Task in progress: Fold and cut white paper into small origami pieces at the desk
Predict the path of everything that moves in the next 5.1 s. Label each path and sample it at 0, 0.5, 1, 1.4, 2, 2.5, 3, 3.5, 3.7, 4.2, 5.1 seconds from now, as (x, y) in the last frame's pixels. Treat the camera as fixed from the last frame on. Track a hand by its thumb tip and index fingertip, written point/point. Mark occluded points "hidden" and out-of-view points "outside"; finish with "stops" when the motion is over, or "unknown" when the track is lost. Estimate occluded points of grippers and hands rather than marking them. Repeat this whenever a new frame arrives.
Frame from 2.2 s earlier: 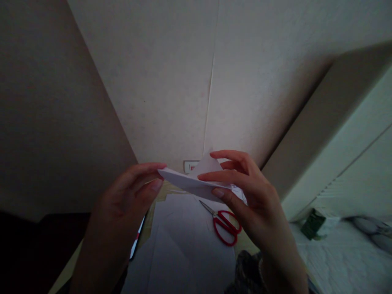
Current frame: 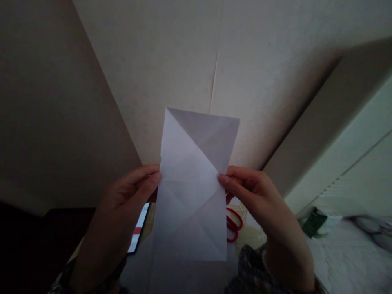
creased white origami paper: (192, 184) (192, 184) (193, 188) (179, 228) (186, 219) (188, 200) (192, 198) (191, 213) (192, 214) (188, 202) (195, 178)
left hand: (164, 174)/(166, 167) (170, 178)/(172, 179) (168, 182)/(162, 191) (171, 189)/(172, 185) (168, 176)/(175, 182) (184, 183)/(183, 186) (184, 186)/(183, 192) (190, 193)/(193, 202) (191, 193)/(197, 202) (173, 179)/(174, 189) (204, 199)/(190, 158)
right hand: (213, 178)/(215, 192) (212, 181)/(215, 189) (219, 181)/(223, 195) (223, 182)/(208, 183) (225, 182)/(210, 189) (216, 181)/(203, 184) (206, 186)/(208, 194) (198, 193)/(198, 200) (201, 194)/(201, 202) (215, 185)/(218, 196) (221, 173)/(226, 185)

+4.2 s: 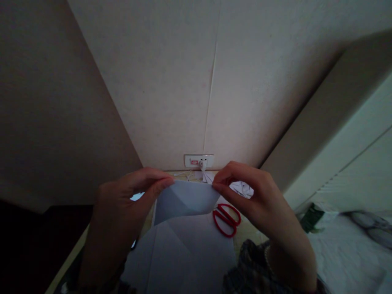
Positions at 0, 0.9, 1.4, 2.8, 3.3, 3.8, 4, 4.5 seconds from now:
creased white origami paper: (186, 199) (193, 175) (194, 183) (170, 175) (172, 180) (182, 180) (184, 182) (181, 185)
left hand: (171, 176)/(171, 186) (201, 195)/(188, 154) (201, 204)/(190, 155) (166, 177)/(161, 170) (157, 159)/(161, 144) (184, 193)/(175, 149) (187, 196)/(181, 154) (179, 177)/(178, 159)
right hand: (214, 182)/(216, 193) (220, 170)/(225, 182) (197, 179)/(201, 191) (183, 199)/(180, 192) (195, 186)/(188, 189) (195, 182)/(197, 183) (190, 187)/(192, 195) (194, 183)/(196, 191)

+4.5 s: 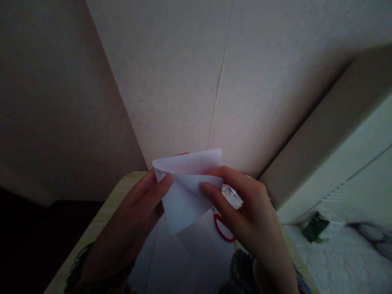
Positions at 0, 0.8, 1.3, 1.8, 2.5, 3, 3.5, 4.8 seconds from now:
creased white origami paper: (187, 186) (186, 190) (186, 190) (187, 189) (181, 182) (184, 189) (186, 192) (196, 201)
left hand: (186, 178)/(184, 161) (176, 171)/(178, 173) (175, 165)/(179, 161) (174, 167)/(179, 160) (157, 159)/(167, 154) (154, 161)/(165, 155) unknown
right hand: (200, 185)/(201, 193) (201, 183)/(201, 195) (203, 184)/(205, 198) (207, 184)/(213, 200) (186, 225)/(188, 209) (205, 225)/(195, 197) (210, 204)/(214, 209) (215, 180)/(217, 189)

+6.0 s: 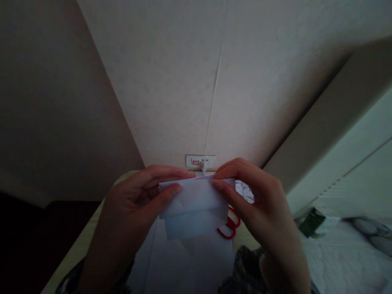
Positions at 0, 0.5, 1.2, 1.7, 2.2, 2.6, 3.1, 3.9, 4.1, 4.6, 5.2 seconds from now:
creased white origami paper: (194, 205) (194, 207) (191, 207) (199, 208) (199, 209) (207, 211) (200, 214) (192, 186) (197, 189) (196, 197) (190, 193)
left hand: (184, 184)/(188, 179) (182, 182)/(187, 179) (178, 181)/(183, 181) (182, 185)/(189, 185) (178, 191)/(192, 184) (195, 198)/(200, 203) (187, 197)/(192, 203) (181, 181)/(184, 195) (191, 183)/(199, 186) (191, 182)/(199, 183) (185, 180)/(196, 184)
right hand: (213, 179)/(215, 190) (213, 178)/(214, 187) (208, 184)/(213, 174) (218, 180)/(227, 193) (215, 181)/(222, 194) (210, 189)/(219, 201) (204, 184)/(208, 194) (206, 173)/(207, 170) (206, 173)/(207, 174) (212, 172)/(216, 181) (205, 172)/(213, 192)

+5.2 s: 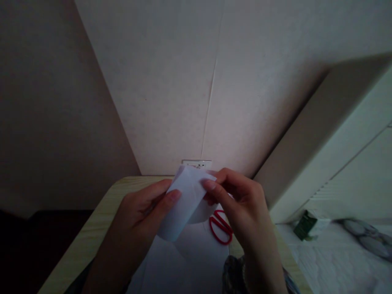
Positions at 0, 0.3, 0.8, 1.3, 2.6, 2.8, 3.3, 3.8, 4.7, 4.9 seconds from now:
creased white origami paper: (187, 200) (182, 195) (190, 200) (190, 204) (187, 223) (186, 225) (187, 227) (187, 224) (171, 214) (177, 219)
left hand: (182, 187)/(192, 191) (176, 187)/(184, 190) (184, 193)/(195, 196) (185, 197)/(197, 192) (180, 187)/(192, 186) (176, 184)/(192, 192) (175, 188)/(191, 187) (176, 186)/(194, 182) (156, 184)/(174, 186) (159, 185)/(176, 189)
right hand: (201, 179)/(208, 198) (191, 183)/(194, 204) (199, 179)/(203, 199) (198, 180)/(203, 198) (188, 191)/(199, 203) (187, 192)/(200, 205) (187, 194)/(201, 204) (187, 195)/(200, 204) (182, 194)/(185, 192) (185, 190)/(193, 202)

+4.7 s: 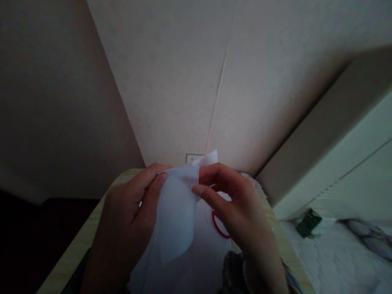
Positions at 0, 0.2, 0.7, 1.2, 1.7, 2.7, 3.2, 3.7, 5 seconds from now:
creased white origami paper: (179, 205) (186, 210) (185, 199) (177, 186) (175, 180) (181, 176) (195, 175) (199, 191) (195, 198)
left hand: (164, 174)/(181, 177) (167, 175)/(184, 181) (162, 173)/(177, 176) (152, 170)/(166, 175) (148, 164)/(162, 165) (146, 165)/(156, 155) (168, 165)/(183, 175) (180, 182)/(192, 179) (182, 183)/(179, 164)
right hand: (190, 185)/(194, 183) (193, 181)/(201, 194) (187, 182)/(196, 196) (180, 188)/(186, 201) (187, 181)/(193, 197) (212, 175)/(203, 170) (214, 174)/(208, 178) (213, 176)/(210, 187) (210, 183)/(212, 190)

